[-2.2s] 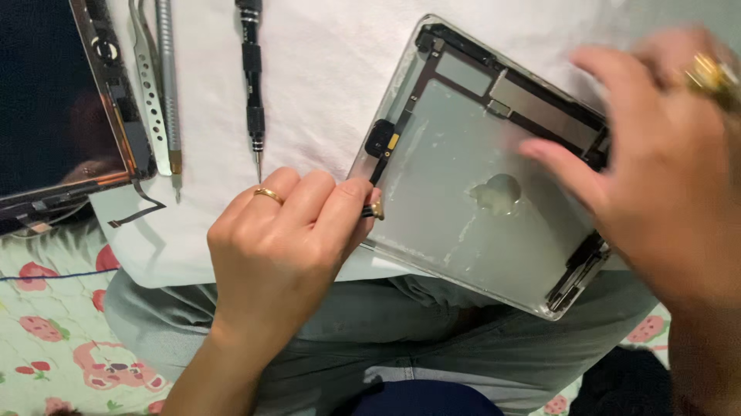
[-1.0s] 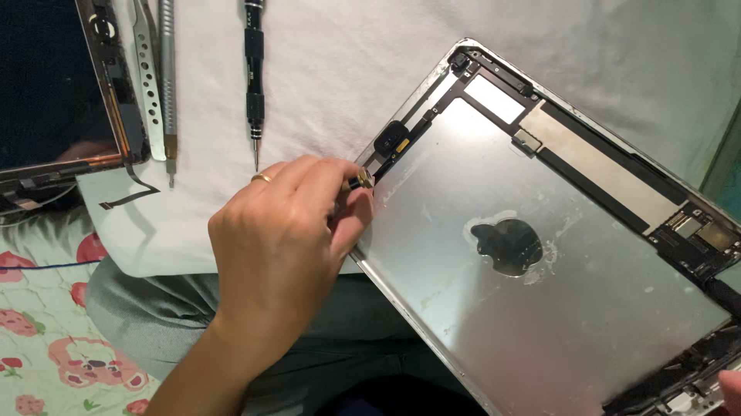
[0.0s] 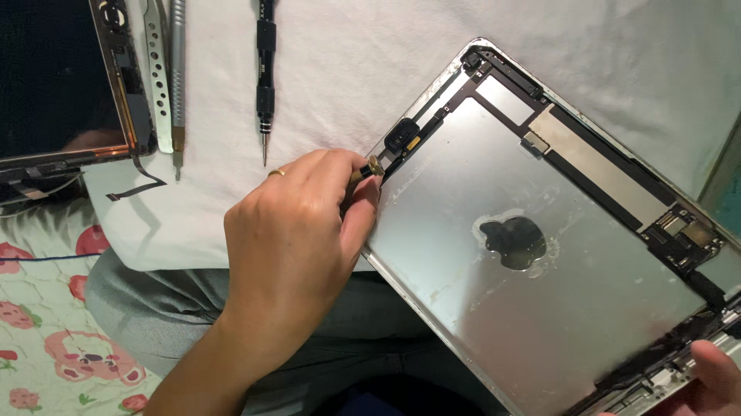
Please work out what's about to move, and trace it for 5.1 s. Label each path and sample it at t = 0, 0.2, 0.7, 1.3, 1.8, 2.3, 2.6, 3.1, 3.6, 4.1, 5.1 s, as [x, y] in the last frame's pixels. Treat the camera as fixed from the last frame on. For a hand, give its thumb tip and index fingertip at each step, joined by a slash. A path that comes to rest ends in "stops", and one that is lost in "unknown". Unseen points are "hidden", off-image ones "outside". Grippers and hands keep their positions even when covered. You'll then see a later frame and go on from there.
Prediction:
silver tablet back housing: [542, 243] [538, 238] [507, 181] [518, 172] stops
gold screwdriver: [359, 177] [365, 177] [242, 78] [255, 146] stops
silver precision knife: [177, 69] [177, 69] [177, 69] [177, 69] [200, 41] [302, 287] [307, 277] [307, 265] [314, 275] [303, 258] [301, 241]
black flex cable with jack: hidden hidden [372, 198] [372, 198] [378, 202] [404, 179] [405, 181] [407, 181] [403, 187] stops
left hand: [366, 191]/[354, 189] [378, 186]/[364, 192] [232, 152]/[251, 90] [209, 75]/[168, 49] [215, 89]/[183, 89] [328, 286]/[310, 289] [337, 279]/[315, 278] [336, 269]/[311, 270] [321, 296]/[310, 270] [301, 270]/[292, 277] [296, 260]/[290, 243]
right hand: outside/[670, 349] [611, 388]/[685, 331] [573, 278]/[620, 232] [467, 209]/[424, 206] [410, 189]/[430, 221] [418, 187]/[419, 189] [420, 185]/[422, 192] [423, 185]/[427, 190] [419, 188]/[433, 196] stops

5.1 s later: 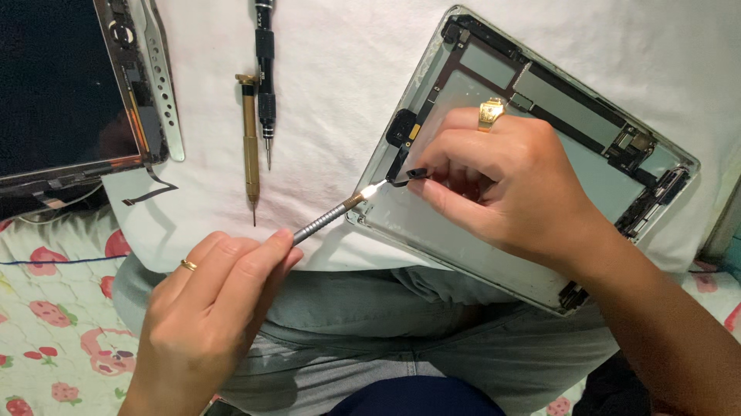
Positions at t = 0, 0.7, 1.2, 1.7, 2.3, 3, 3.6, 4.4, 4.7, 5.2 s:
silver precision knife: [299, 237] [294, 230] [294, 220] [292, 215] [290, 208] [298, 214] stops
left hand: [294, 255]/[287, 239] [286, 249]/[282, 231] [264, 237]/[285, 215] [275, 232]/[279, 212] [276, 216]/[278, 204] [289, 229]/[284, 208] [289, 227]/[285, 204] [283, 228]/[286, 201] [288, 223]/[285, 202] [285, 229]/[287, 202]

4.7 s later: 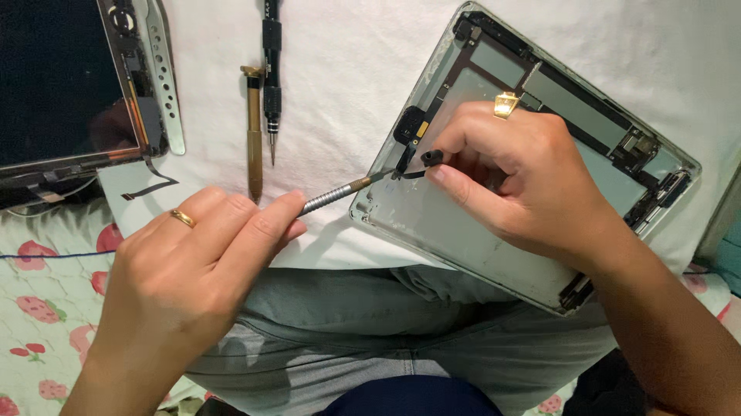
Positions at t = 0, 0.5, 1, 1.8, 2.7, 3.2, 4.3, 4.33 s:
silver precision knife: [303, 209] [303, 211] [304, 208] [317, 210] [329, 215] stops
black flex cable with jack: [415, 174] [414, 173] [414, 167] [417, 160] [422, 159] [424, 157] [424, 150] [424, 151]
left hand: [294, 221]/[291, 199] [290, 227]/[293, 199] [300, 228]/[299, 210] [310, 243]/[307, 230] [331, 251]/[318, 232] [335, 248]/[320, 230] stops
right hand: [432, 173]/[439, 179] [434, 170]/[441, 178] [438, 169]/[443, 174] [440, 167]/[449, 180] [447, 166]/[452, 183] [451, 164]/[454, 183] [421, 169]/[466, 192] [419, 167]/[470, 194]

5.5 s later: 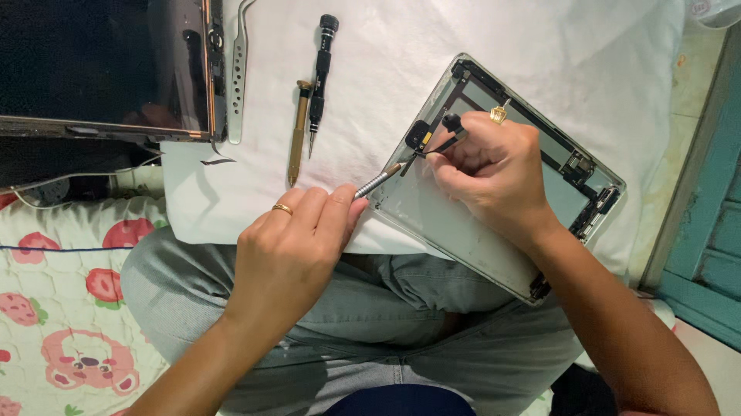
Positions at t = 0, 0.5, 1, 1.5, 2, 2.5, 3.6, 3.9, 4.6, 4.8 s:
silver precision knife: [355, 195] [353, 196] [307, 157] [312, 135] [342, 160] [342, 160] hidden hidden [336, 144] [304, 57]
black flex cable with jack: [446, 143] [450, 139] [437, 167] [410, 180] [415, 174] [423, 158] [431, 150] [435, 148] [415, 145] [415, 145]
left hand: [365, 206]/[347, 199] [360, 203]/[344, 198] [300, 179]/[295, 159] [300, 143]/[285, 130] [418, 156]/[418, 166] [419, 152]/[414, 169] [417, 161]/[398, 164] [423, 155]/[408, 156] [343, 148]/[333, 141] [352, 91]/[324, 61]
right hand: [436, 159]/[484, 179] [442, 152]/[444, 157] [440, 173]/[451, 180] [451, 162]/[464, 136] [445, 112]/[446, 109] [453, 102]/[455, 110] [448, 95]/[470, 116] [432, 136]/[446, 135] [421, 146]/[449, 155] [426, 137]/[454, 159]

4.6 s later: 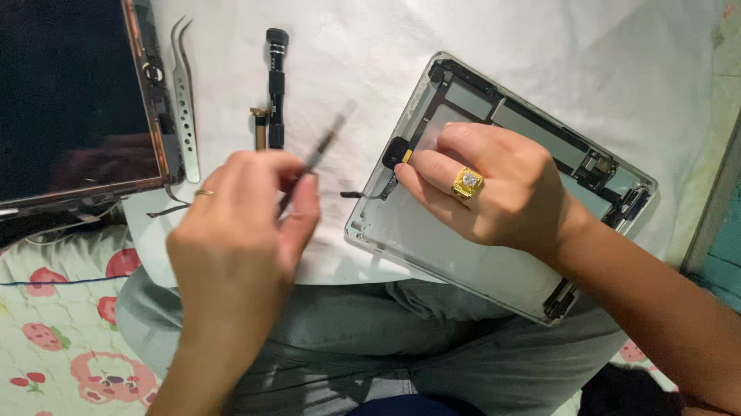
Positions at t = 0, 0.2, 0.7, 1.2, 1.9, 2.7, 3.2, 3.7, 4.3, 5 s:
silver precision knife: [301, 173] [226, 97] [318, 148] [224, 126] [185, 155] [301, 186] [301, 188] [304, 190] [318, 201] [314, 205]
left hand: [306, 180]/[294, 173] [285, 135]/[249, 99] [365, 156]/[355, 133] [242, 141]/[220, 79] [304, 136]/[300, 122] [374, 172]/[344, 159] [374, 174]/[344, 161] [374, 175]/[347, 164] [375, 175]/[360, 170] [371, 181]/[358, 173]
right hand: [400, 166]/[431, 177] [402, 158]/[436, 182] [406, 160]/[414, 174] [401, 158]/[430, 182] [403, 154]/[418, 176] [406, 156]/[415, 175] [403, 159]/[418, 176] [407, 159]/[412, 174] [406, 155]/[409, 173] [417, 164]/[403, 175]

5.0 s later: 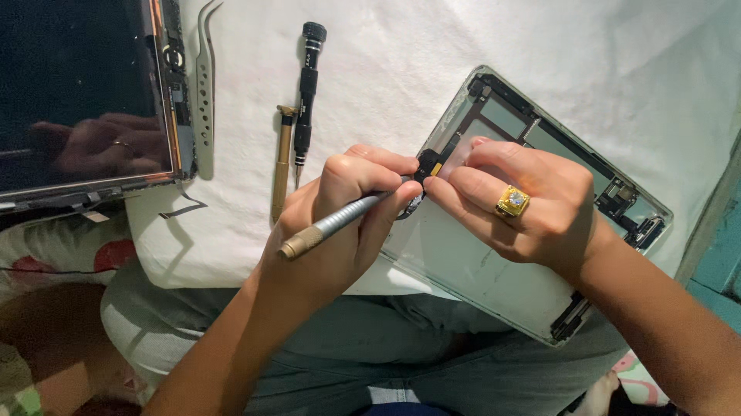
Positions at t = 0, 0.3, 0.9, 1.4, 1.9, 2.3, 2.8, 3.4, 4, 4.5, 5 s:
silver precision knife: [343, 217] [350, 217] [344, 211] [344, 203] [366, 225] [379, 240] [365, 228] [362, 219] [352, 215] [355, 212] [301, 184]
left hand: [408, 197]/[395, 188] [410, 199]/[395, 191] [409, 198]/[388, 185] [409, 193]/[387, 177] [416, 200]/[402, 195] [410, 215]/[413, 203] [418, 205]/[404, 199] [414, 201]/[400, 195] [414, 200]/[396, 195] [414, 201]/[394, 193] [388, 184]/[361, 175]
right hand: [450, 180]/[432, 190] [444, 174]/[434, 186] [436, 178]/[438, 172] [422, 206]/[440, 173] [420, 204]/[445, 173] [420, 206]/[445, 174] [420, 210]/[440, 172] [421, 211]/[440, 172] [485, 138]/[459, 146] [448, 162]/[458, 152] [456, 138]/[463, 128]

